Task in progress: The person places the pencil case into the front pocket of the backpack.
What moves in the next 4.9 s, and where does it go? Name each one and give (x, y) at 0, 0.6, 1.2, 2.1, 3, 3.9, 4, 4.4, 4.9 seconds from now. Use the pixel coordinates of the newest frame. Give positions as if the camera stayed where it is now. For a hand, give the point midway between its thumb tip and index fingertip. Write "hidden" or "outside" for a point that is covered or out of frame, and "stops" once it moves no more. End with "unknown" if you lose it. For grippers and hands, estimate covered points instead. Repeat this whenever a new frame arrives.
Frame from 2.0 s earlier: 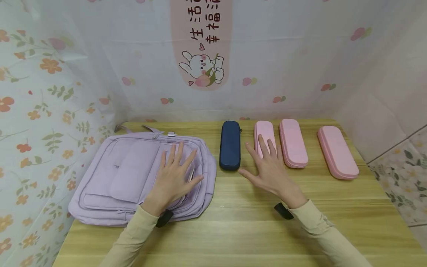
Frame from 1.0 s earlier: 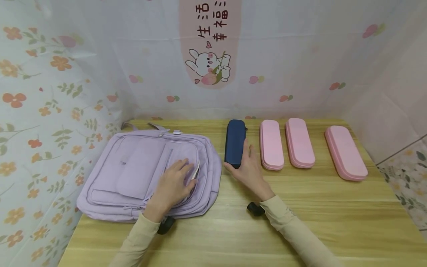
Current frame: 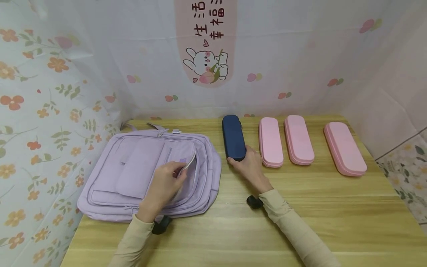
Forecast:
navy blue pencil case: (234, 138) (236, 138) (214, 146) (175, 184) (165, 179) (169, 180) stops
left hand: (187, 169) (169, 159) (149, 151) (145, 149) (145, 150) (147, 152) (146, 153) (145, 154) (141, 156)
right hand: (239, 152) (242, 152) (228, 163) (195, 185) (180, 178) (206, 159) (211, 158) (234, 155) (265, 147)

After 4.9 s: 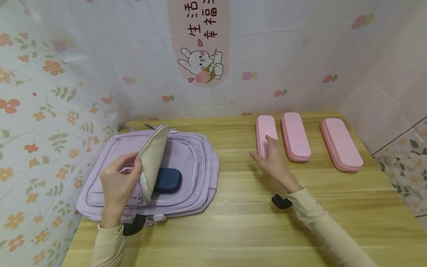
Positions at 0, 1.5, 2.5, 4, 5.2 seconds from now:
pink pencil case: (268, 139) (267, 138) (243, 140) (192, 161) (173, 155)
right hand: (261, 145) (273, 151) (252, 154) (213, 165) (186, 155)

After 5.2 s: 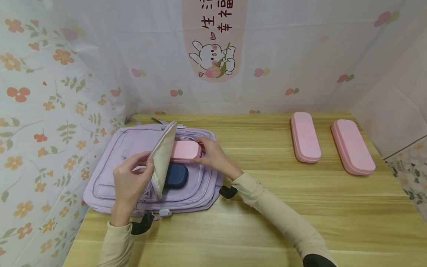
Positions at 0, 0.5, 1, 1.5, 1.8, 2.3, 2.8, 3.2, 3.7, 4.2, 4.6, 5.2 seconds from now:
pink pencil case: (181, 151) (181, 152) (192, 151) stops
pink pencil case: (306, 137) (306, 137) (306, 137) (306, 137) (306, 137) (306, 137) (306, 136) (306, 136) (306, 136) (308, 135) (300, 133) (280, 134)
left hand: (151, 157) (152, 157) (155, 158) (159, 158) (159, 159) (161, 160) (163, 160) (165, 161) (167, 162) stops
right hand: (195, 151) (194, 150) (216, 145) (242, 143) (263, 141) (300, 140) (311, 150) (311, 153) (311, 153) (315, 151) (308, 149) (291, 151)

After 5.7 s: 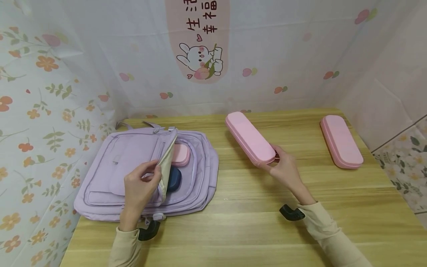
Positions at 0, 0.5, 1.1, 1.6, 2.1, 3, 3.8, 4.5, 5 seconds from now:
pink pencil case: (250, 139) (224, 146) (205, 160) (197, 171) (191, 170) (176, 174) (171, 171) (181, 172) (181, 172)
left hand: (160, 165) (160, 166) (154, 162) (149, 157) (150, 155) (153, 156) (157, 157) (170, 159) (174, 163)
right hand: (265, 155) (241, 160) (228, 172) (224, 177) (219, 173) (190, 177) (179, 173) (198, 167) (217, 162)

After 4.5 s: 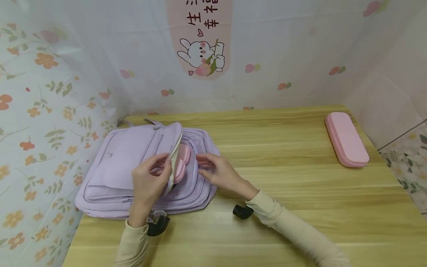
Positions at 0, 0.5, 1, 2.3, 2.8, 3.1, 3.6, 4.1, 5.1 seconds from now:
pink pencil case: (347, 139) (347, 139) (347, 139) (346, 139) (345, 138) (345, 138) (346, 138) (333, 134) (300, 135)
left hand: (170, 158) (175, 162) stops
right hand: (199, 166) (218, 161) (252, 145) (346, 143) (356, 149) (355, 153) (357, 153) (347, 150) (315, 148)

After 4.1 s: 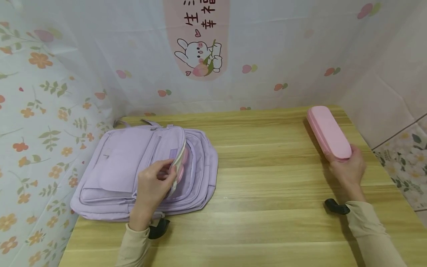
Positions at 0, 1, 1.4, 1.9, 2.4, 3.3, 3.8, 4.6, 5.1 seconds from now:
pink pencil case: (329, 133) (297, 135) (287, 136) (270, 140) (246, 143) (205, 153) (195, 148) (186, 149) (184, 150)
left hand: (175, 165) (172, 164) (172, 164) (172, 164) (171, 164) (168, 160) (169, 158) (172, 158) (173, 159)
right hand: (342, 149) (312, 148) (302, 149) (288, 151) (267, 154) (230, 155) (216, 147) (202, 149) (194, 150)

